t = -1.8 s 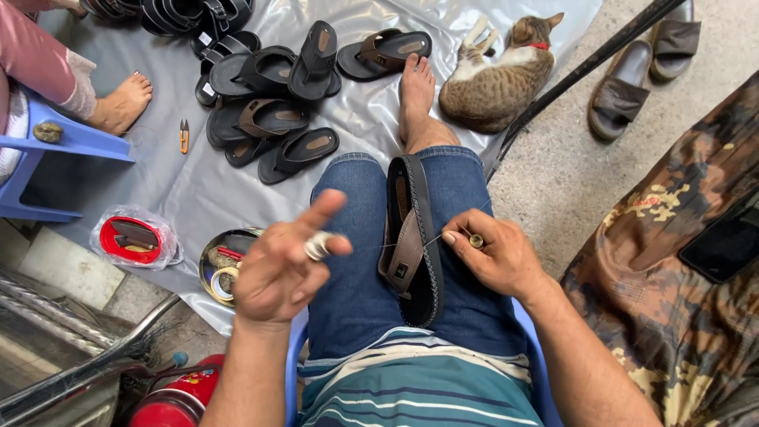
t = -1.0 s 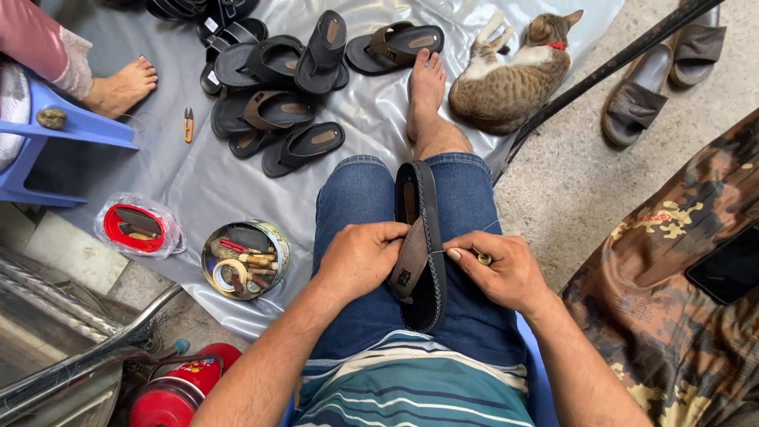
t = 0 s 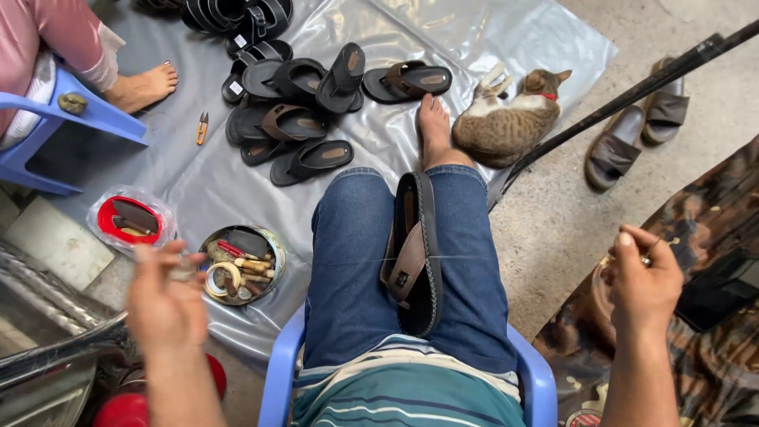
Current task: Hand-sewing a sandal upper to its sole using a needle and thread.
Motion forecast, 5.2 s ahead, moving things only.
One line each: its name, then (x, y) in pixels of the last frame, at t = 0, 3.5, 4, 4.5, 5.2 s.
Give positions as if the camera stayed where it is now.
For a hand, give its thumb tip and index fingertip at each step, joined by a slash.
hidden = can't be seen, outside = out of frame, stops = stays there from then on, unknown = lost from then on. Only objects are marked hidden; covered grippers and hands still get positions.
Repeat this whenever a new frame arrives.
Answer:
black flip-flop with brown strap: (414, 253) (407, 245) (409, 238) (408, 254) (411, 241)
brass-handled sewing awl: (644, 261) (386, 205) (396, 215) (375, 206) (463, 158)
left hand: (151, 253)/(180, 262) (392, 232)/(387, 208) (400, 243)/(397, 209) (384, 232)/(382, 213) (414, 269)/(406, 218)

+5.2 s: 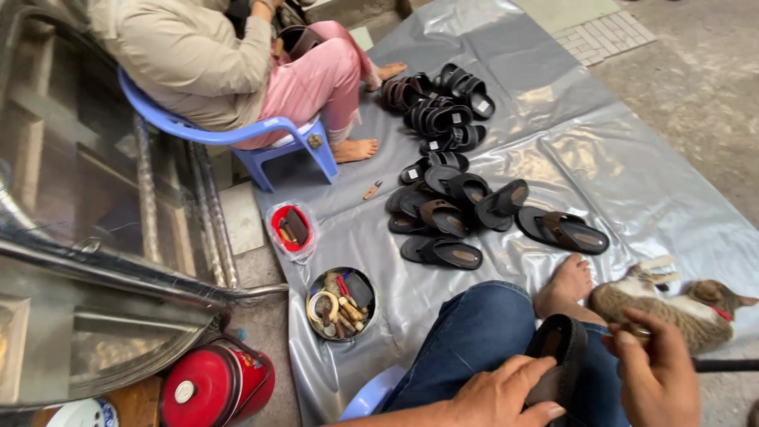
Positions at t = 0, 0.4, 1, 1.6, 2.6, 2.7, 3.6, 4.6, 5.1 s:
black flip-flop with brown strap: (555, 377) (558, 382) (551, 393) (553, 396) (550, 394) (547, 393) (550, 399) (551, 400) (554, 394)
brass-handled sewing awl: (632, 331) (599, 344) hidden hidden hidden hidden hidden hidden hidden
thin sewing thread: hidden hidden (579, 414) hidden hidden hidden (518, 408) hidden hidden
left hand: (556, 405)/(553, 354) (554, 409)/(553, 378) (541, 402)/(533, 391) (548, 408)/(540, 401) (554, 414)/(546, 405) (558, 419)/(551, 413) (501, 403)/(502, 408) (539, 381)/(535, 361) (533, 396)/(551, 373)
right hand: (624, 334)/(627, 313) (584, 340)/(581, 319) (613, 417)/(594, 382) outside/(573, 404) outside/(570, 409) outside/(568, 410) outside/(569, 409) (577, 426)/(574, 412) outside/(575, 412)

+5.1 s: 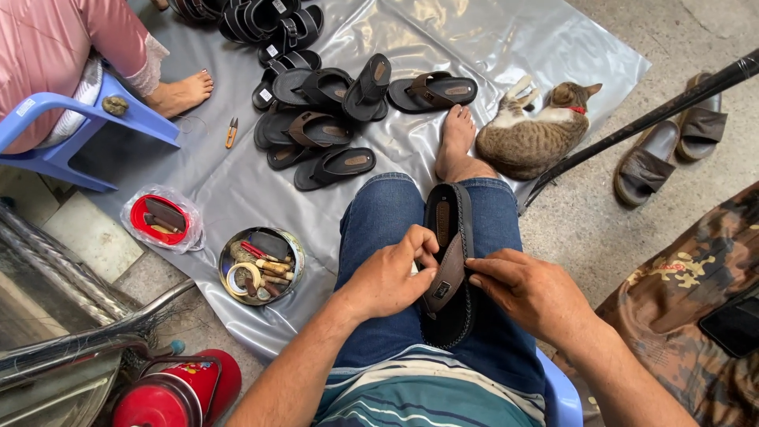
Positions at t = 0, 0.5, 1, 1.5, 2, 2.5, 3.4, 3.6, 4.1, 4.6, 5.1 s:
brass-handled sewing awl: hidden hidden (512, 278) (500, 283) (500, 276) (499, 267) (509, 276) (515, 280) (568, 307) (473, 277) hidden
thin sewing thread: hidden (484, 269) (475, 266) (475, 271) (478, 264) (458, 257) (467, 262) (467, 269) (485, 293) (480, 289) (476, 285)
left hand: (430, 276)/(437, 248) (453, 269)/(456, 238) (466, 271)/(469, 264) (457, 292)/(463, 285) (416, 279)/(423, 268) (326, 196)/(347, 216) (432, 252)/(447, 236) (420, 260)/(434, 244) (381, 268)/(380, 235) (446, 302)/(428, 230) (438, 290)/(435, 277)
right hand: (478, 283)/(470, 268) (528, 283)/(498, 254) (481, 281)/(481, 280) (480, 285)/(489, 290) (497, 272)/(487, 241) (471, 257)/(465, 250) (474, 258)/(469, 251) (481, 271)/(474, 268) (562, 281)/(544, 244) (480, 285)/(465, 272) (487, 275)/(464, 267)

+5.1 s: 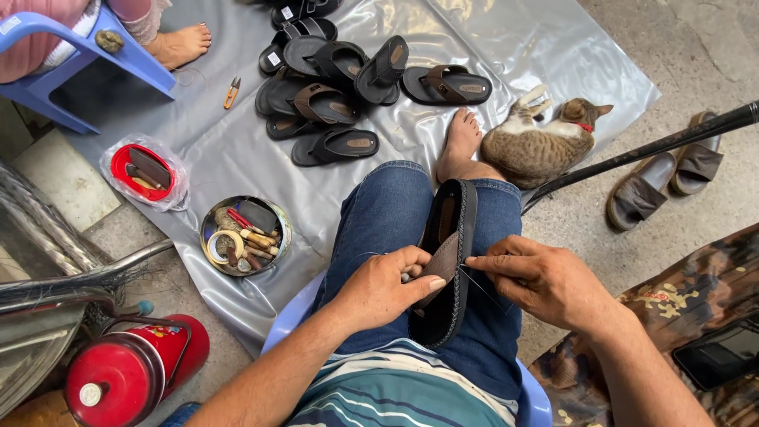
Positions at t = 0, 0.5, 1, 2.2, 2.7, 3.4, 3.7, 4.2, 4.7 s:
thin sewing thread: (477, 285) (429, 281) (387, 278) (387, 268) (425, 276) (365, 233) (366, 232) (491, 269) (499, 277)
left hand: (437, 284)/(435, 271) (448, 285)/(442, 276) (472, 298)/(464, 291) (472, 294)/(457, 292) (411, 285)/(415, 281) (431, 261)/(426, 244) (438, 274)/(444, 248) (430, 262)/(476, 244) (483, 296)/(490, 265)
right hand: (489, 276)/(467, 265) (495, 282)/(469, 268) (494, 284)/(478, 267) (480, 277)/(480, 273) (487, 285)/(474, 263) (482, 286)/(473, 261) (484, 286)/(474, 260) (541, 297)/(507, 261) (532, 299)/(498, 258)

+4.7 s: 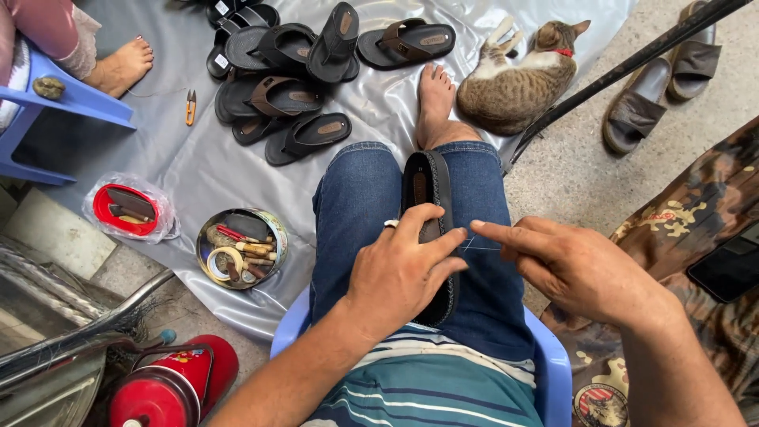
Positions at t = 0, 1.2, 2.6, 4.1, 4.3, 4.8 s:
brass-handled sewing awl: hidden (608, 220) (493, 244) hidden hidden hidden
thin sewing thread: (477, 246) (471, 248) (449, 241) hidden hidden (402, 253)
left hand: (462, 270)/(463, 236) (400, 258)/(411, 230) (408, 230)/(427, 214) (438, 258)/(432, 256) (445, 263)/(438, 260) (385, 265)/(389, 261)
right hand: (515, 261)/(472, 226) (574, 200)/(573, 175) (461, 241)/(461, 237) (478, 252)/(448, 241) (469, 253)/(449, 245) (462, 251)/(451, 246)

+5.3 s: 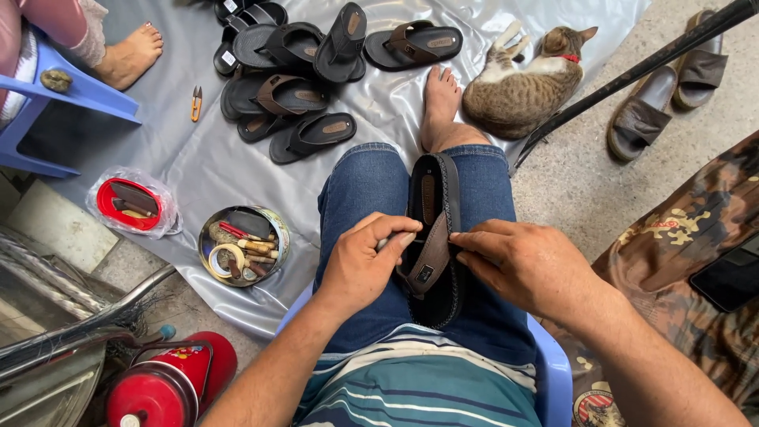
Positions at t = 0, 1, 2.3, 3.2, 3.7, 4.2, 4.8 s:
thin sewing thread: (430, 255) (479, 254) (466, 244) (450, 243) (453, 237) hidden hidden
left hand: (410, 237)/(417, 222) (454, 254)/(462, 229) (407, 260)/(417, 227) (307, 165)/(339, 182) (418, 247)/(430, 220) (408, 248)/(432, 229) (416, 261)/(415, 195)
right hand: (462, 256)/(455, 243) (505, 259)/(469, 221) (511, 236)/(495, 211) (462, 235)/(459, 225) (461, 241)/(460, 235) (467, 244)/(466, 236) (557, 240)/(531, 214)

